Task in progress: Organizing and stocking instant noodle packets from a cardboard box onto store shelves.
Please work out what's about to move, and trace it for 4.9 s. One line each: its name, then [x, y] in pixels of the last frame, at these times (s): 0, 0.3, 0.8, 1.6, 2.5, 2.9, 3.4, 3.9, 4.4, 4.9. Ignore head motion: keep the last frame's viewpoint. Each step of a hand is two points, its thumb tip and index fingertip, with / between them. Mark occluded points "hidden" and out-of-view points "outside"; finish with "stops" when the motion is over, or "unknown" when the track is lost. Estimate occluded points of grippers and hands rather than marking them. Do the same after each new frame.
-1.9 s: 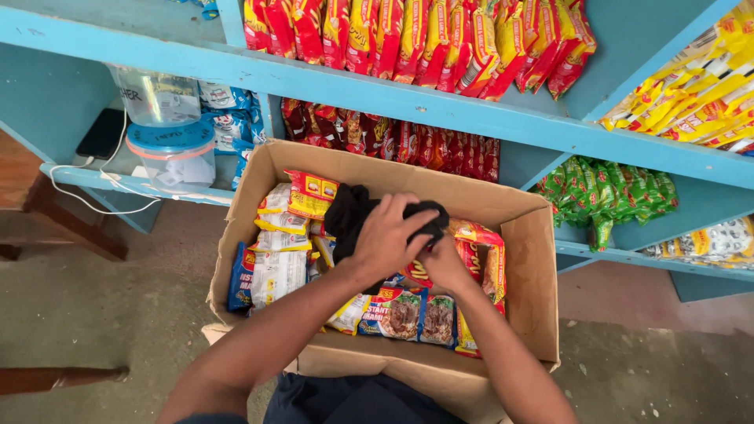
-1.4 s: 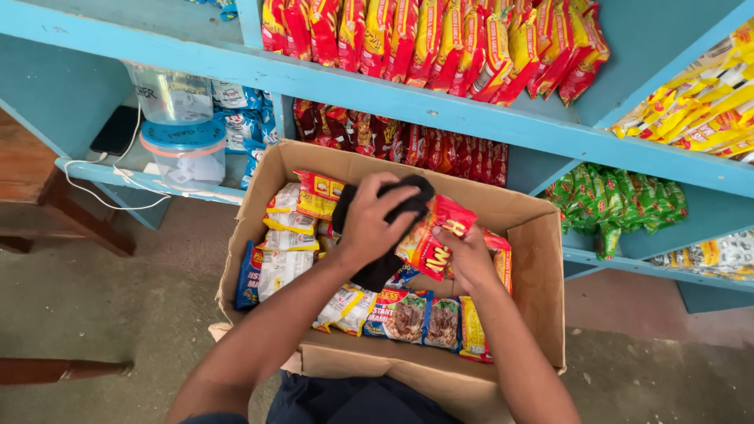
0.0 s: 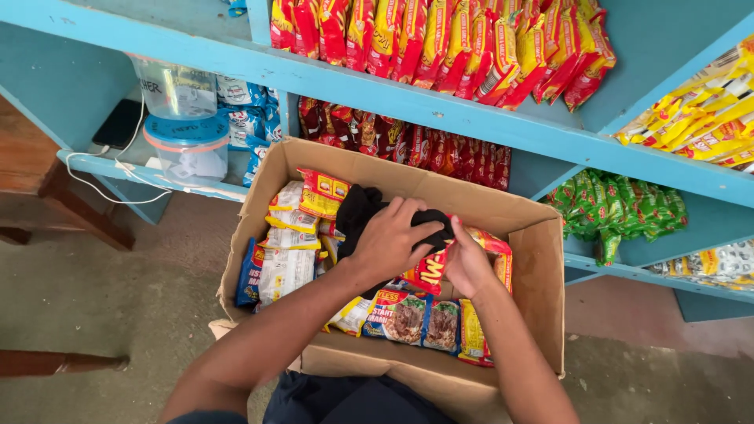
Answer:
black cloth: [371, 224] [375, 227] [377, 230] [387, 237] [385, 244] [383, 245] [384, 246] [386, 250] [388, 234] [387, 235]
red Ho-Mi noodle packet: [434, 257] [446, 219] [479, 220] [467, 227] [471, 229] [455, 239] [446, 237] [441, 219] [440, 200] [453, 211]
left hand: [432, 245]/[440, 229] [438, 276]/[455, 262] [430, 242]/[441, 222] [426, 230]/[431, 210] [426, 228]/[432, 213] [423, 226]/[427, 215] [411, 214]/[415, 196] [412, 214]/[417, 183] [395, 194]/[393, 168] [401, 200]/[405, 174]
right hand: [460, 216]/[437, 222] [484, 197]/[449, 202] [525, 209]/[490, 200] [482, 214]/[464, 207] [485, 209]/[469, 210] [466, 218]/[452, 222] [447, 238]/[448, 225] [482, 219]/[466, 195] [467, 211]/[464, 201] [492, 207]/[483, 203]

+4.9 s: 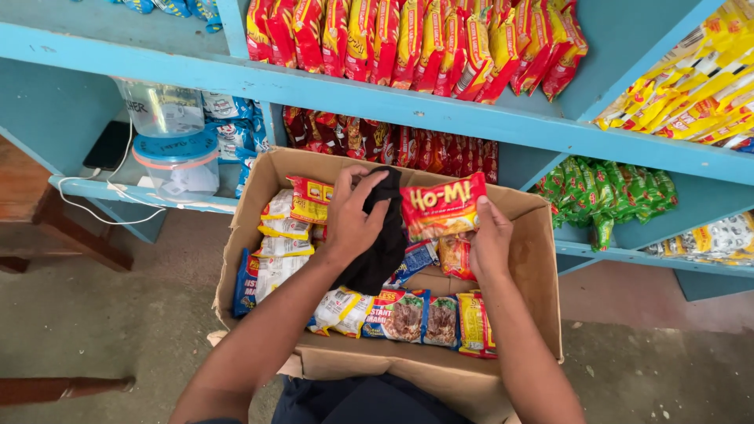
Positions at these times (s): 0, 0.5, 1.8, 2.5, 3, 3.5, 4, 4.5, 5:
black cloth: [377, 236] [377, 244] [382, 248] [383, 252] [358, 224] [378, 250] [380, 251] [375, 239] [379, 254]
red Ho-Mi noodle packet: [443, 207] [417, 218] [430, 236] [427, 240] [418, 233] [427, 243] stops
left hand: [388, 200]/[390, 174] [404, 220]/[409, 197] [418, 231]/[424, 213] [405, 217]/[416, 203] [338, 169]/[352, 167] [417, 229]/[409, 209] [406, 223]/[409, 200] [386, 199]/[389, 190] [400, 234]/[410, 213]
right hand: [480, 200]/[472, 196] [412, 247]/[423, 201] [420, 245]/[418, 230] [418, 244]/[415, 218] [437, 236]/[435, 212] [423, 240]/[422, 215] [424, 251]/[418, 226] stops

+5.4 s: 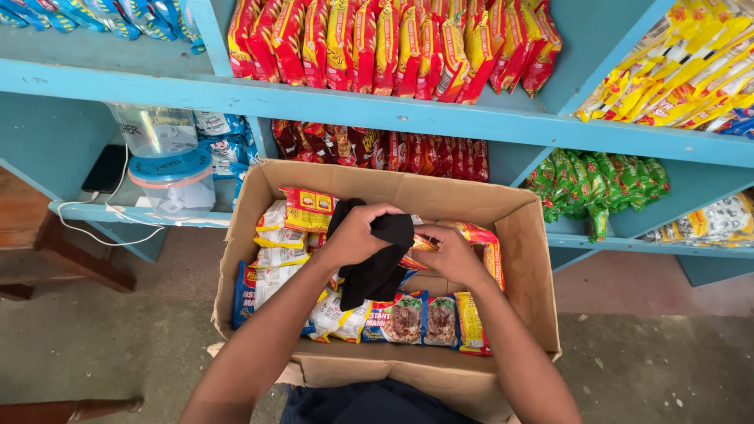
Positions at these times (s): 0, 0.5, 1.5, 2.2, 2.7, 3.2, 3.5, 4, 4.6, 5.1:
black cloth: [375, 257] [374, 257] [369, 253] [362, 246] [368, 252] stops
red Ho-Mi noodle packet: [417, 247] [417, 247] [411, 258] [402, 255] [411, 260] stops
left hand: [397, 241]/[406, 218] [394, 245]/[407, 222] [379, 223]/[385, 202] [374, 209]/[360, 174] [405, 242]/[410, 223] [407, 248]/[415, 233] [400, 234]/[402, 219] [398, 241]/[406, 226] [398, 235]/[399, 219] [397, 236]/[398, 218]

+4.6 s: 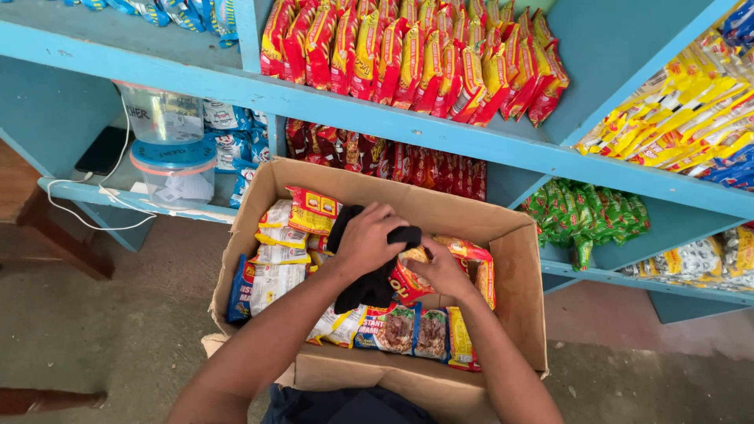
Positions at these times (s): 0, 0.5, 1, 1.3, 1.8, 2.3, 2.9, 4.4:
black cloth: [368, 261] [368, 261] [367, 260] [364, 255] [359, 225] [378, 247] [370, 254] [376, 256]
red Ho-Mi noodle packet: [409, 273] [409, 273] [408, 272] [407, 258] [467, 216] [416, 237] [406, 242] [410, 242]
left hand: [401, 244]/[404, 229] [400, 245]/[403, 228] [400, 255]/[408, 239] [377, 214]/[376, 201] [323, 171]/[331, 160] [396, 233]/[413, 220] [392, 226]/[390, 209] [413, 256]/[414, 241]
right hand: [407, 268]/[404, 241] [406, 269]/[403, 242] [407, 273]/[404, 251] [412, 266]/[414, 232] [483, 225]/[478, 208] [409, 263]/[419, 225] [397, 268]/[410, 222] [410, 261]/[410, 242]

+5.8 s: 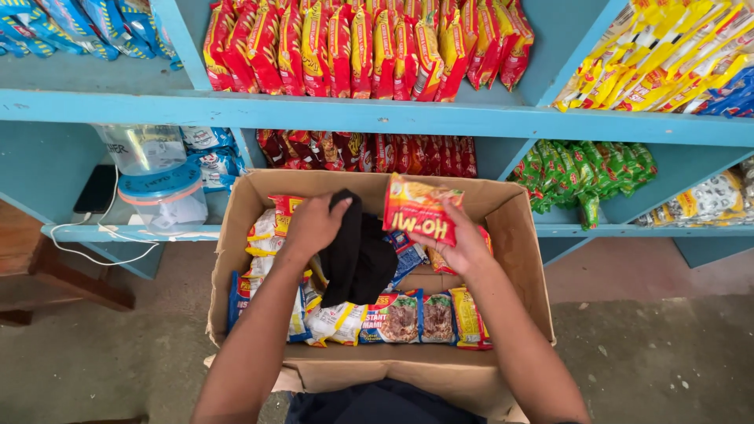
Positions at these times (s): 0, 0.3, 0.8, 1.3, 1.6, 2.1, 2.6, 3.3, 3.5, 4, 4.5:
black cloth: [356, 250] [361, 260] [343, 264] [339, 264] [343, 259] [348, 260] [352, 258] [335, 268] [330, 251] [327, 270] [336, 269]
red Ho-Mi noodle packet: [421, 210] [406, 232] [394, 243] [398, 235] [405, 235] [396, 240] [393, 228] [389, 248] [387, 226] [394, 238] [415, 207]
left hand: [348, 204]/[342, 202] [379, 234]/[386, 203] [383, 236]/[379, 211] [378, 227]/[380, 202] [395, 239]/[398, 214] [373, 214]/[369, 203] [363, 200]/[336, 179] [379, 222]/[372, 217] [408, 249]/[404, 242] [388, 230]/[381, 223] [354, 209]/[350, 194]
right hand: [446, 204]/[443, 202] [401, 248]/[410, 213] [394, 239]/[393, 221] [411, 222]/[411, 218] [403, 231]/[401, 226] [401, 232]/[397, 219] [393, 245]/[394, 225] [383, 266]/[385, 251] [400, 260]/[394, 250] [395, 255]/[389, 240] [422, 222]/[425, 207]

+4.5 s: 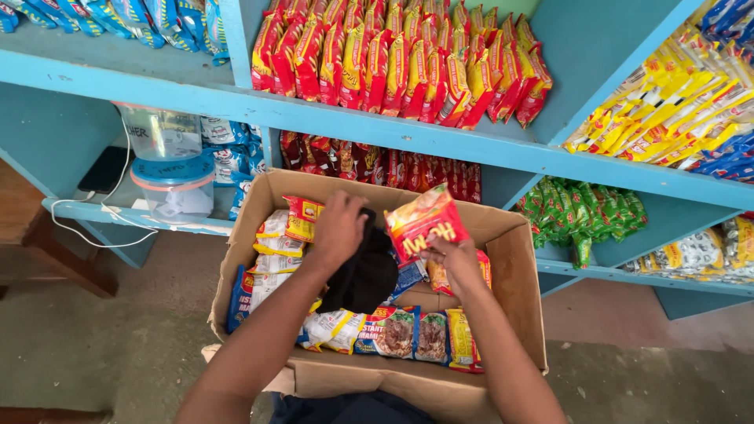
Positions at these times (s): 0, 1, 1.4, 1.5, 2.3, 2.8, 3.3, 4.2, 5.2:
red Ho-Mi noodle packet: [425, 224] [410, 251] [400, 295] [399, 296] [395, 212] [427, 223] [398, 246] [408, 237] [525, 173]
left hand: [367, 218]/[365, 204] [396, 252]/[398, 243] [398, 285]/[393, 283] [397, 285]/[394, 283] [388, 238]/[383, 213] [393, 235]/[391, 200] [385, 223]/[396, 206] [401, 246]/[399, 236] [402, 239]/[403, 221]
right hand: [431, 238]/[434, 225] [453, 222]/[456, 198] [410, 248]/[400, 222] [411, 248]/[399, 224] [431, 231]/[446, 220] [432, 240]/[437, 220] [401, 262]/[404, 236] [421, 243]/[438, 212] [508, 193]/[533, 185]

